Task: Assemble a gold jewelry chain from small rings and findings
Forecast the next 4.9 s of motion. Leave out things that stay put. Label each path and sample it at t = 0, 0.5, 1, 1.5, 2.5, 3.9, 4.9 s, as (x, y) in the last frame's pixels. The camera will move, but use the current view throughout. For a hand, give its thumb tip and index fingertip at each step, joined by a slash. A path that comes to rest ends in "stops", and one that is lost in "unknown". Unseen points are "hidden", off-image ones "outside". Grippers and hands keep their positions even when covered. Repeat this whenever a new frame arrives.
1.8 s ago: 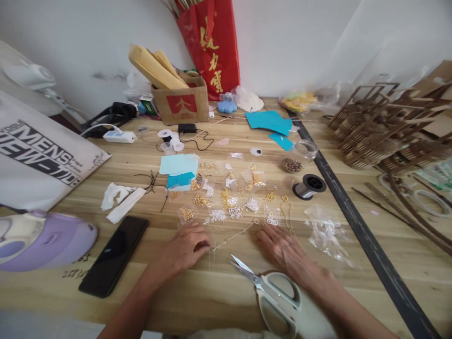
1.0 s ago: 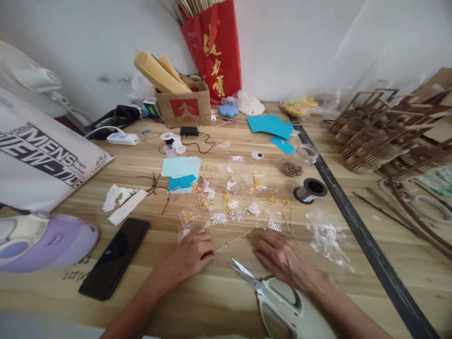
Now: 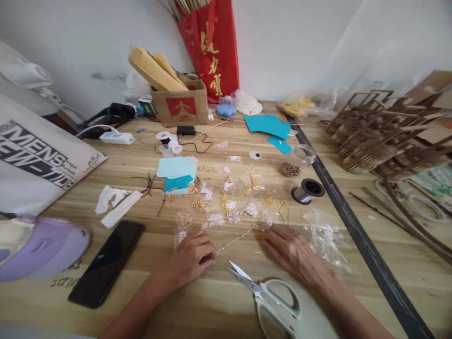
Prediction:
left hand: (214, 257)/(212, 263) (213, 261)/(211, 267) (214, 259)/(213, 267) (212, 246)/(210, 253) (223, 197)/(221, 200) (218, 196)/(217, 198) (208, 163)/(203, 164)

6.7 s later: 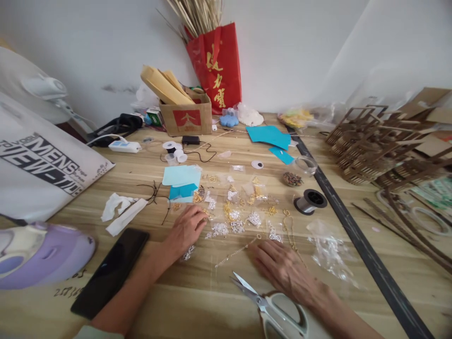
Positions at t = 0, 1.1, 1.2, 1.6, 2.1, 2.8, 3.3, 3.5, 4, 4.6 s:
left hand: (204, 222)/(208, 222) (219, 265)/(213, 273) (219, 265)/(213, 274) (219, 264)/(216, 272) (218, 264)/(217, 272) (219, 264)/(216, 274) (219, 265)/(214, 273) (219, 264)/(214, 273) (219, 265)/(214, 274) (218, 268)/(214, 275)
right hand: (259, 260)/(251, 256) (247, 268)/(236, 262) (247, 268)/(236, 263) (246, 271)/(231, 262) (246, 271)/(226, 260) (245, 273)/(227, 263) (246, 271)/(230, 263) (246, 271)/(232, 263) (249, 265)/(235, 256) (251, 265)/(238, 256)

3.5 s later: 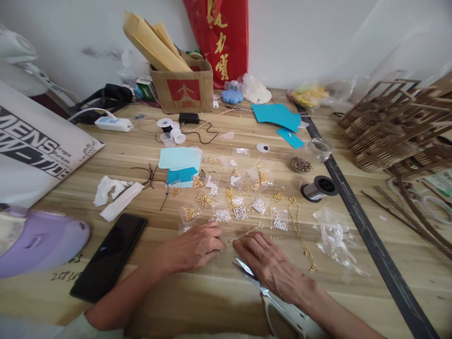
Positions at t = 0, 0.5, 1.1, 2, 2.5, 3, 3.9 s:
right hand: (249, 258)/(235, 249) (253, 252)/(238, 243) (254, 252)/(241, 243) (242, 240)/(242, 247) (243, 237)/(244, 245) (244, 236)/(244, 244) (231, 219)/(231, 225)

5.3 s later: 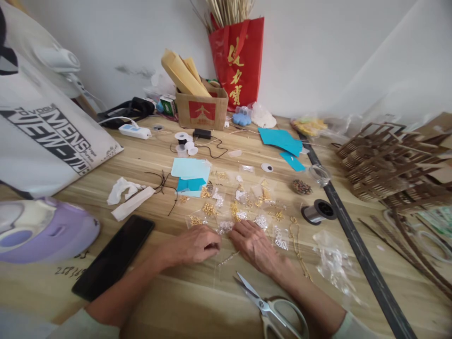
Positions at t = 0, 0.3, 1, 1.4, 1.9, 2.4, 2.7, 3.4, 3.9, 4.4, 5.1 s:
small clear bag of silver findings: (219, 200) (219, 200) (219, 200) (219, 200) (219, 200) (219, 200) (219, 200) (219, 200) (219, 200) (229, 203) (228, 208)
left hand: (216, 248)/(213, 255) (214, 250)/(213, 257) (218, 265)/(216, 270) (219, 264)/(217, 270) (216, 238)/(214, 244) (210, 214)/(210, 217) (211, 212)/(212, 214) (220, 207)/(219, 208) (220, 207)/(220, 213) (224, 210)/(225, 211) (230, 207)/(226, 211)
right hand: (234, 237)/(234, 242) (233, 237)/(234, 243) (233, 236)/(235, 243) (233, 234)/(236, 241) (234, 230)/(236, 238) (234, 215)/(232, 218) (228, 214)/(227, 216) (226, 207)/(225, 210) (238, 201)/(234, 199) (233, 200)/(232, 199) (231, 201)/(234, 204)

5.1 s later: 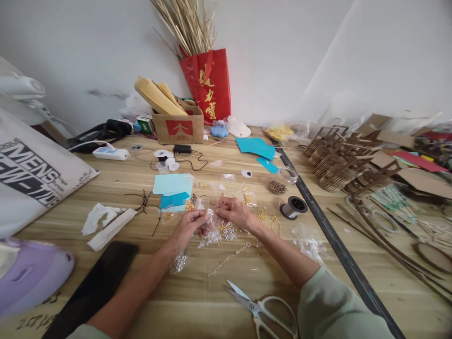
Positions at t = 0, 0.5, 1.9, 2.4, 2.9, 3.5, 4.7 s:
small clear bag of silver findings: (211, 218) (216, 224) (221, 225) (211, 220) (207, 217) (210, 215) (212, 214)
small transparent plastic pouch: hidden (224, 225) (227, 229) (228, 225) (235, 220) (237, 219) (227, 237)
left hand: (213, 217)/(210, 222) (217, 222)/(212, 227) (221, 227)/(217, 222) (211, 218)/(208, 214) (206, 215)/(205, 209) (208, 215)/(206, 209) (232, 235)/(230, 244)
right hand: (213, 211)/(216, 213) (222, 221)/(223, 228) (230, 227)/(226, 230) (235, 221)/(232, 224) (241, 217)/(237, 217) (241, 216)/(242, 219) (231, 238)/(231, 239)

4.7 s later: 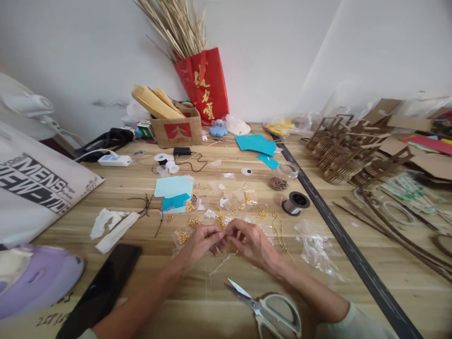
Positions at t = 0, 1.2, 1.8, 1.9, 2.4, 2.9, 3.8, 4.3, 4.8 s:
small transparent plastic pouch: (225, 235) (220, 249) (241, 224) (246, 224) (261, 236) hidden hidden hidden hidden
left hand: (229, 234)/(228, 243) (233, 254)/(224, 266) (226, 244)/(219, 252) (225, 244)/(218, 252) (219, 241)/(215, 249) (216, 240)/(214, 246) (218, 241)/(215, 245) (219, 242)/(216, 246) (220, 245)/(217, 249)
right hand: (229, 237)/(228, 238) (231, 260)/(224, 260) (246, 227)/(249, 230) (251, 226)/(254, 230) (269, 240)/(271, 245) (289, 275)/(293, 286) (286, 271)/(286, 278) (273, 284)/(277, 290) (266, 267)/(265, 272)

